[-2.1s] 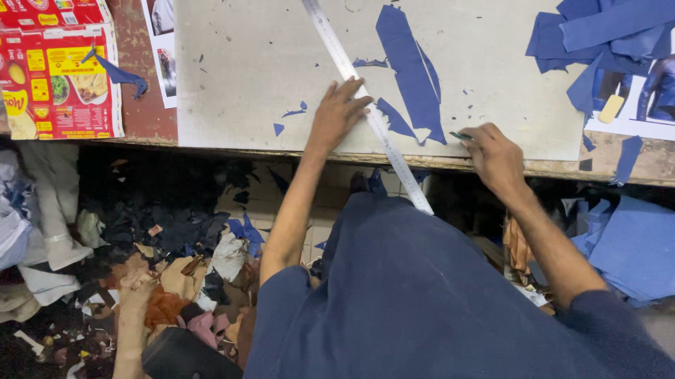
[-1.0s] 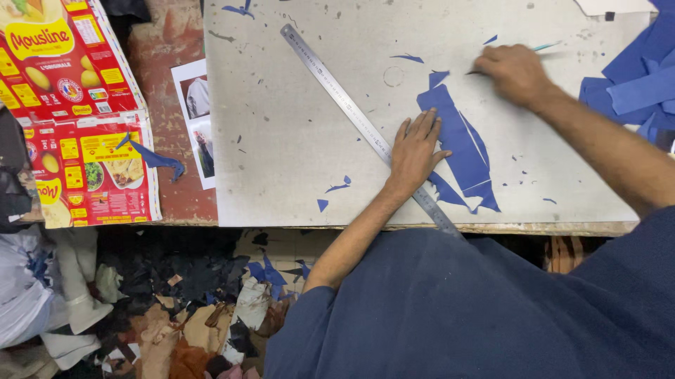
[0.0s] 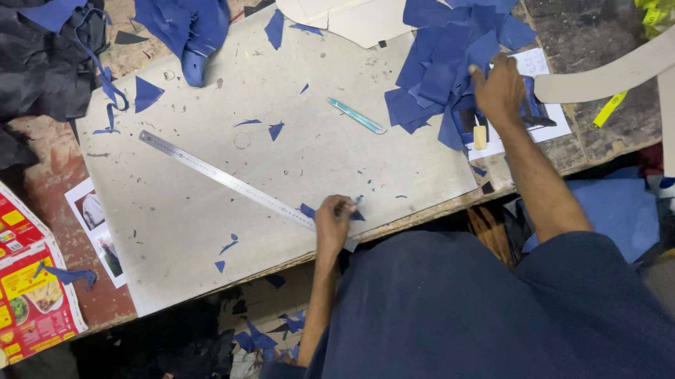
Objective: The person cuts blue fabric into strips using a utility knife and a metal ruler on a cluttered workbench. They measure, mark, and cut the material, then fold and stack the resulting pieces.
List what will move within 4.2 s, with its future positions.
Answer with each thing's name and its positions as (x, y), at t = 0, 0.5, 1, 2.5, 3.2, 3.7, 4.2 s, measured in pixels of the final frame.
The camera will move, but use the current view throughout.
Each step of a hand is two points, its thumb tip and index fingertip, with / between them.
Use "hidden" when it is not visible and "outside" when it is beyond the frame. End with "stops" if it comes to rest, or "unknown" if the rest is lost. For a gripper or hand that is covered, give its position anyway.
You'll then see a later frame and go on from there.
bunch of cut blue fabric strips: (448, 58) (430, 41) (456, 36) (500, 99) (555, 162) (547, 245) (533, 340)
left hand: (356, 208)/(355, 204) (417, 80)/(392, 57) (429, 89)/(412, 71) (485, 89)/(481, 90) (507, 21)/(511, 7) (523, 232)/(534, 229) (534, 295)/(539, 289)
right hand: (469, 69)/(493, 58) (411, 73)/(427, 53) (457, 40)/outside (503, 111)/(505, 102) (568, 164)/(570, 149) (544, 253)/(551, 244) (540, 341)/(548, 334)

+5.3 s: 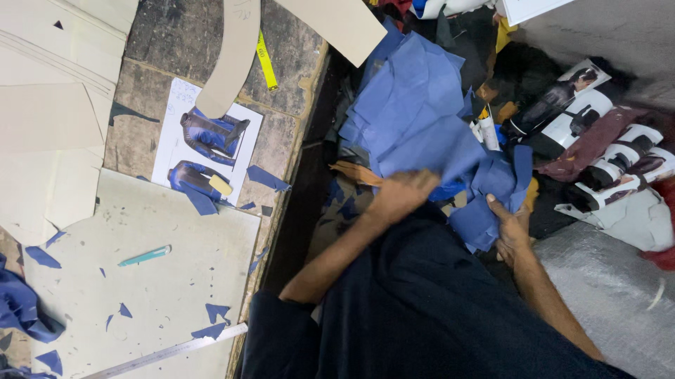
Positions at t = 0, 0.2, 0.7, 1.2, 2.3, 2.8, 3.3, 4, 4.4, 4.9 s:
bunch of cut blue fabric strips: (494, 198) (496, 210) (510, 190) (509, 187) (509, 158) (510, 191) (544, 180) (462, 71) (402, 92) (392, 96)
long folded blue fabric panels: hidden hidden hidden hidden hidden hidden (419, 93) (309, 251) (313, 354) (271, 370)
wide blue fabric panel: (435, 151) (474, 193) (449, 152) (438, 109) hidden hidden hidden hidden hidden hidden
small blue fabric panel: hidden hidden hidden hidden (437, 117) (501, 154) hidden hidden hidden hidden
left hand: (420, 182)/(431, 172) (451, 220)/(466, 212) (446, 165)/(448, 152) (402, 104)/(398, 90) (442, 114)/(436, 103) (499, 183)/(504, 167) (424, 91)/(432, 84) (299, 270)/(306, 257) outside/(286, 349) outside/(264, 376)
right hand: (490, 196)/(494, 183) (506, 196)/(506, 185) (506, 187)/(517, 170) (508, 187)/(522, 169) (523, 150)/(511, 140) (512, 189)/(507, 178) (550, 193)/(560, 177) (460, 92)/(486, 56) (386, 105)/(435, 79) (366, 120)/(384, 78)

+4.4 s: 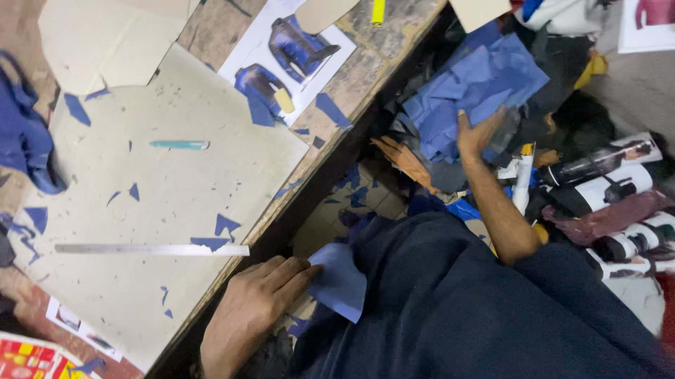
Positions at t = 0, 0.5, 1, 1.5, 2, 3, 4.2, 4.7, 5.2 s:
bunch of cut blue fabric strips: (480, 89) (470, 89) (447, 111) stops
long folded blue fabric panels: (337, 279) (304, 272) (227, 262) (212, 185) (214, 190) (222, 186) (157, 201) (168, 207) (213, 151)
left hand: (296, 291)/(312, 264) (264, 319)/(277, 285) (133, 297)/(123, 278) (219, 229)/(201, 209) (254, 244)/(228, 218) (222, 221)/(223, 213) (117, 257)/(118, 245) (112, 364)/(110, 348) (149, 280)/(156, 277)
right hand: (459, 98)/(517, 89) (434, 104)/(468, 70) (343, 168)/(335, 138) (253, 181)/(250, 173) (276, 146)/(268, 132) (262, 184)/(274, 174) (108, 195)/(98, 198) unknown

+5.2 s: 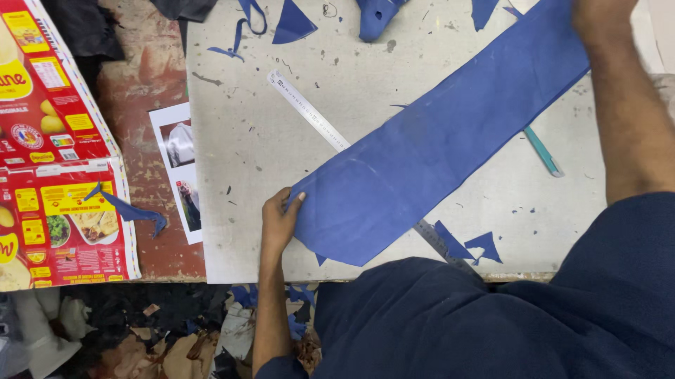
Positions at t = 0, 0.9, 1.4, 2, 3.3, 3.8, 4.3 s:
teal utility knife: (541, 149) (541, 149) hidden hidden (529, 134) (459, 123) (289, 145)
large ragged blue fabric remnant: (378, 16) (378, 16) outside outside (274, 71) (266, 101) (273, 67)
narrow ragged blue offcut: hidden hidden hidden hidden (258, 188) (274, 184) (288, 210)
left hand: (303, 193)/(303, 193) (304, 206)/(289, 195) (314, 192)/(289, 174) outside (249, 289)/(258, 271) (253, 229)/(244, 219) (267, 153)/(258, 158)
right hand: (585, 4)/outside (502, 48)/(531, 11) outside (414, 3)/outside (517, 152)/(533, 131) (471, 133)/(470, 116) (321, 147)/(293, 123)

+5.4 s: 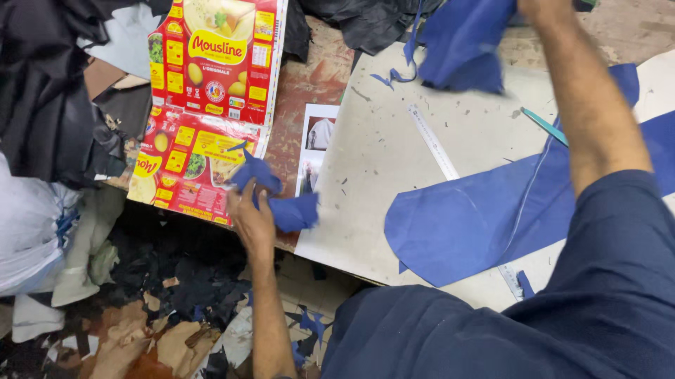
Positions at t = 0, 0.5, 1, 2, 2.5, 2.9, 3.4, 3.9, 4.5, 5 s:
long folded blue fabric panels: (527, 205) (527, 205) (527, 205) (527, 205) (560, 201) (557, 198) (582, 178) stops
large ragged blue fabric remnant: hidden (457, 109) (614, 299) (461, 233) (456, 235) (454, 237) (446, 236) (578, 295) stops
narrow ragged blue offcut: (272, 195) (220, 161) (220, 161) (220, 161) (220, 161) (220, 161) hidden hidden hidden hidden
left hand: (269, 195)/(259, 185) (412, 112)/(363, 53) (503, 220)/(536, 188) (471, 257)/(472, 208) (470, 267)/(468, 219) (466, 264)/(466, 217) (440, 242)/(451, 207) outside outside outside

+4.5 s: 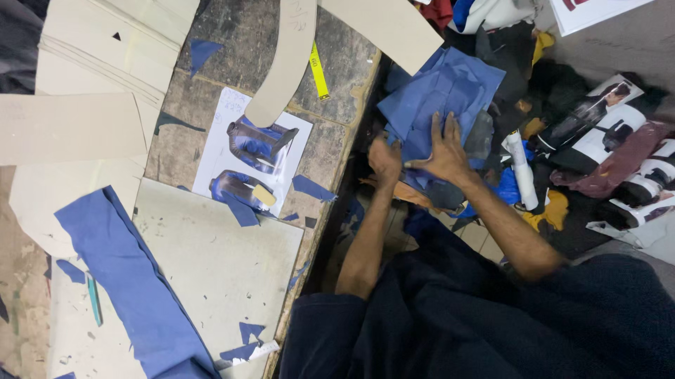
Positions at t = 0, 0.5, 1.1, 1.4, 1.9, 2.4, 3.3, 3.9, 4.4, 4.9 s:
bunch of cut blue fabric strips: (448, 95) (461, 88) (456, 91) (453, 93) (450, 96) (456, 78) (453, 95) (447, 69) (454, 87) (471, 50)
stack of blue fabric panels: (435, 105) (454, 103) (508, 98) (545, 86) (447, 111) (450, 92) (446, 109) (454, 76) (450, 100) (482, 57)
stack of black leather pieces: (448, 192) (448, 192) (432, 118) (438, 114) (430, 164) (442, 128) (411, 146) (444, 125) (409, 136) (451, 114)
left hand: (402, 134)/(390, 127) (475, 126)/(470, 119) (425, 152)/(412, 145) (433, 147)/(413, 145) (431, 148)/(418, 145) (487, 148)/(468, 122) (439, 151)/(433, 142) (432, 146)/(410, 143) (445, 142)/(440, 135) (451, 144)/(413, 138)
right hand: (406, 161)/(437, 111) (440, 133)/(443, 123) (521, 102)/(514, 91) (575, 77)/(576, 50) (458, 161)/(444, 124) (471, 133)/(467, 102) (451, 167)/(444, 120) (464, 133)/(471, 107) (446, 152)/(456, 115) (474, 119)/(474, 86)

